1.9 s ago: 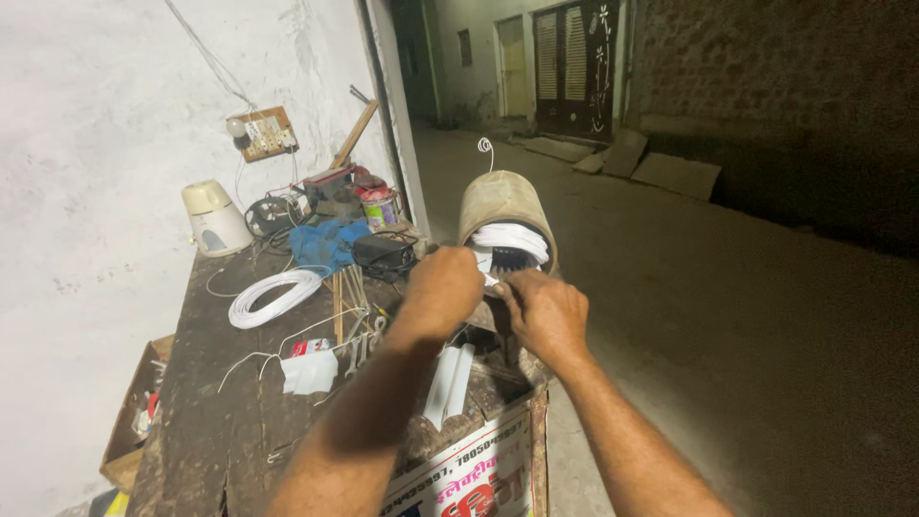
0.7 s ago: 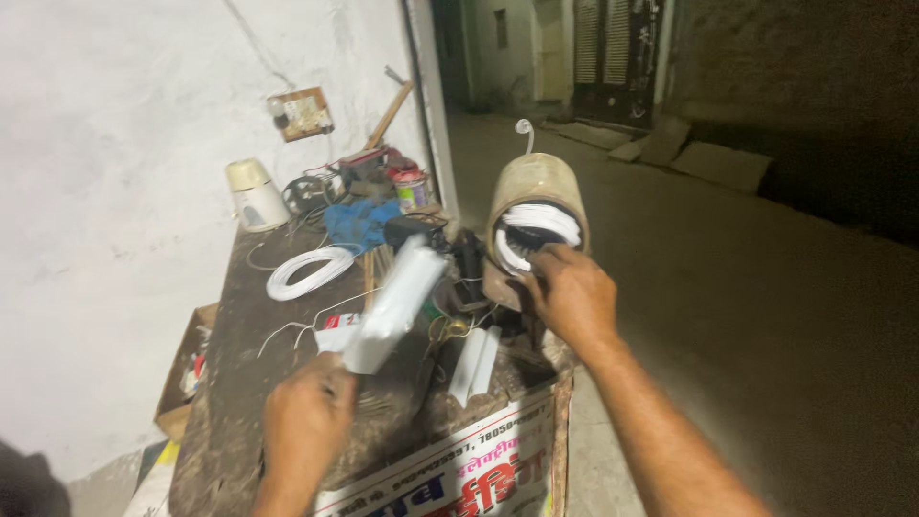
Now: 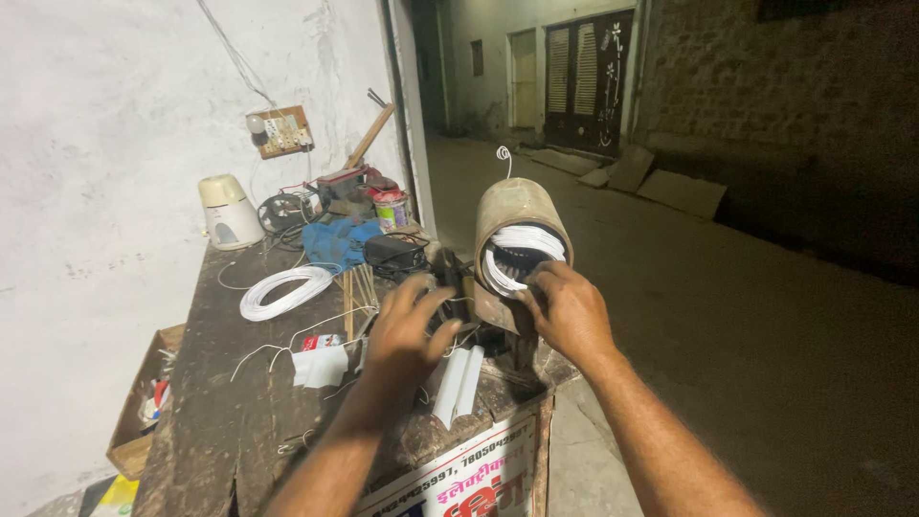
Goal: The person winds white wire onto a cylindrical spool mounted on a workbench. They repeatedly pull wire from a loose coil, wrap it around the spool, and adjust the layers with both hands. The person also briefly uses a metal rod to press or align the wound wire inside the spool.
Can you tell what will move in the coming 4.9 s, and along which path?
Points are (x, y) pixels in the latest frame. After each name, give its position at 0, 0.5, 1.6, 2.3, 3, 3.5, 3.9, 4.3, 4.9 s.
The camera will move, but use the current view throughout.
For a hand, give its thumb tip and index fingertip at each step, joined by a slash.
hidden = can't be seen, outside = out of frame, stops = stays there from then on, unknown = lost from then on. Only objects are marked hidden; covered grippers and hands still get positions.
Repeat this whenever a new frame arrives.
left hand: (453, 327)/(446, 295) (509, 297)/(500, 275) (508, 303)/(525, 279) (519, 301)/(526, 279) (511, 308)/(529, 281) (525, 309)/(528, 286) (529, 305)/(531, 285) stops
right hand: (521, 294)/(532, 284) (527, 297)/(543, 294) (531, 308)/(548, 290) (541, 280)/(548, 276) (543, 290)/(542, 280) (536, 309)/(544, 293) (535, 318)/(543, 310) (559, 328)/(566, 325) (583, 290)/(587, 294)

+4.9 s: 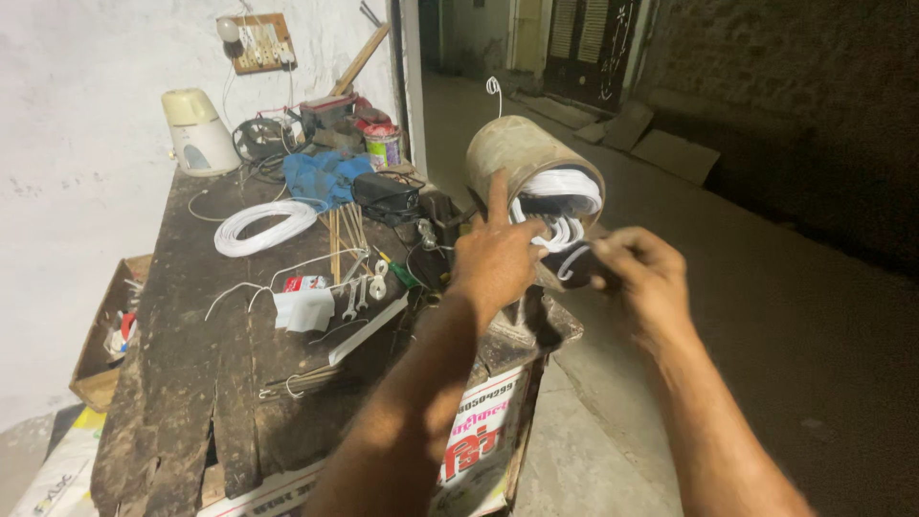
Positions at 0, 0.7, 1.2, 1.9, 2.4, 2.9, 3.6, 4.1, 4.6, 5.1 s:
left hand: (542, 258)/(545, 230) (539, 265)/(544, 222) (540, 254)/(523, 219) (536, 251)/(519, 229) (526, 222)/(494, 182) (517, 224)/(494, 185) (508, 225)/(489, 184) (513, 226)/(490, 188) (520, 250)/(523, 225) (535, 264)/(524, 222)
right hand: (604, 246)/(607, 250) (502, 351)/(505, 347) (558, 261)/(566, 250) (546, 249)/(573, 238) (544, 256)/(560, 246) (537, 258)/(551, 246) (550, 257)/(536, 237) (544, 257)/(543, 246) (560, 264)/(545, 244) (574, 260)/(571, 239)

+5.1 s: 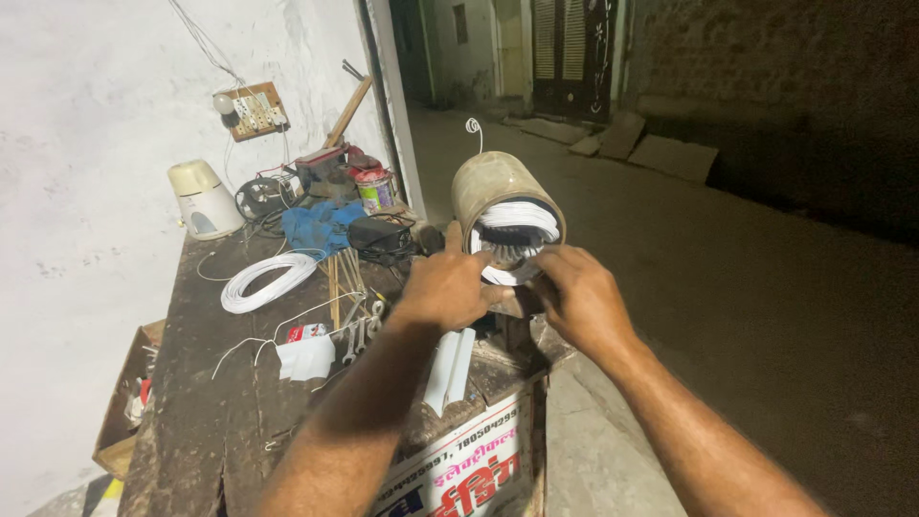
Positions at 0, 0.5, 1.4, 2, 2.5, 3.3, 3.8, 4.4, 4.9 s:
cylindrical motor stator with white windings: (507, 214) (504, 211) (502, 213) (498, 214) (501, 213) (513, 207) (513, 211) (508, 214) (476, 219)
left hand: (502, 295)/(489, 256) (500, 279)/(473, 271) (497, 294)/(473, 269) (493, 294)/(473, 265) (488, 281)/(474, 269) (479, 271)/(479, 257) (479, 280)/(483, 255) (492, 289)/(481, 267) (499, 284)/(489, 277)
right hand: (536, 288)/(530, 268) (554, 280)/(553, 272) (549, 283)/(546, 268) (522, 292)/(526, 257) (527, 285)/(515, 265) (520, 290)/(516, 280) (518, 285)/(516, 280) (516, 287)/(513, 276) (512, 293)/(510, 273)

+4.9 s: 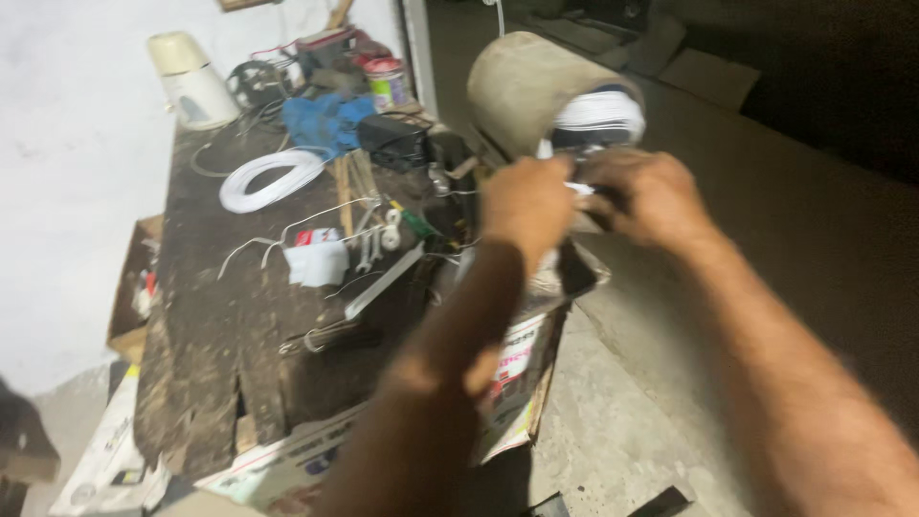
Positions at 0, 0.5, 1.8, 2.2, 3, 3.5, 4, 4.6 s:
cylindrical motor stator with white windings: (557, 105) (583, 105) (598, 93) (594, 83) (620, 98) (619, 109) (641, 113) (619, 120)
left hand: (573, 192)/(561, 182) (572, 196)/(574, 174) (559, 185)/(570, 171) (568, 186)/(572, 146) (500, 163)/(510, 130) (497, 163)/(510, 127) (518, 171)/(505, 145) (588, 175)/(564, 92)
right hand: (587, 204)/(588, 180) (596, 204)/(601, 191) (591, 193)/(595, 180) (584, 207)/(585, 174) (708, 142)/(738, 103) (687, 153)/(697, 108) (621, 268)/(671, 176) (709, 229)/(711, 172)

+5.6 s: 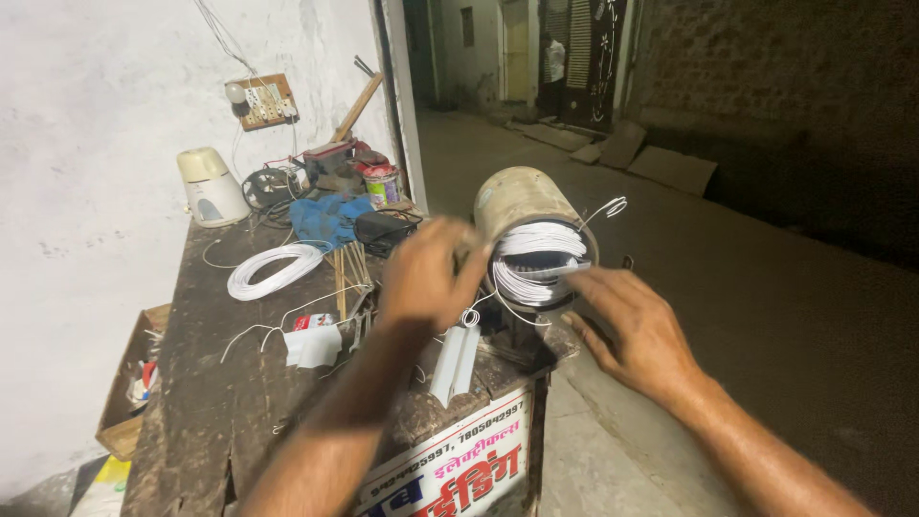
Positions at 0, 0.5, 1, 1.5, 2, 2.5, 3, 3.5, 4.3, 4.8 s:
left hand: (494, 258)/(481, 243) (538, 295)/(529, 280) (526, 300)/(524, 286) (528, 304)/(523, 286) (536, 299)/(528, 281) (548, 308)/(544, 292) (547, 311)/(543, 294) (532, 310)/(529, 295) (537, 300)/(537, 296) (507, 326)/(500, 300)
right hand: (572, 320)/(573, 278) (560, 303)/(563, 286) (566, 304)/(566, 287) (570, 312)/(562, 288) (571, 304)/(565, 287) (548, 298)/(558, 274) (553, 310)/(556, 290) (551, 312)/(543, 292) (547, 308)/(544, 290) (597, 338)/(604, 320)

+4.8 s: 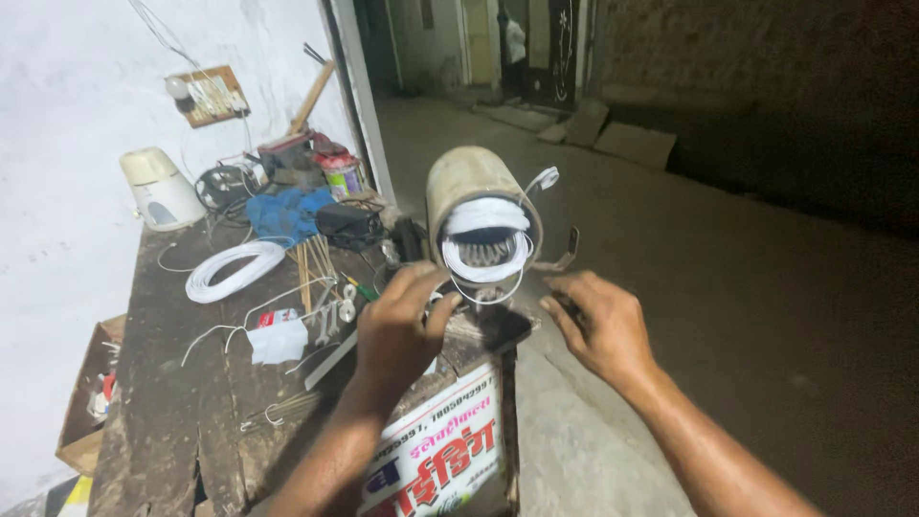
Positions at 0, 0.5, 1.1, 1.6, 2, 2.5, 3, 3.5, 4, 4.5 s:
cylindrical motor stator with white windings: (482, 213) (485, 189) (485, 203) (492, 212) (486, 202) stops
left hand: (457, 297)/(448, 273) (481, 253)/(429, 233) (493, 257)/(440, 246) (496, 263)/(436, 236) (495, 258)/(440, 239) (453, 291)/(436, 245) (458, 286)/(444, 254) (475, 282)/(474, 247) (483, 271)/(482, 247) (494, 271)/(490, 251)
right hand: (544, 303)/(551, 285) (527, 228)/(549, 236) (530, 255)/(536, 241) (531, 257)/(540, 241) (528, 257)/(545, 244) (519, 302)/(528, 273) (513, 307)/(519, 282) (514, 301)/(531, 285) (516, 285)/(530, 275) (513, 269)/(529, 264)

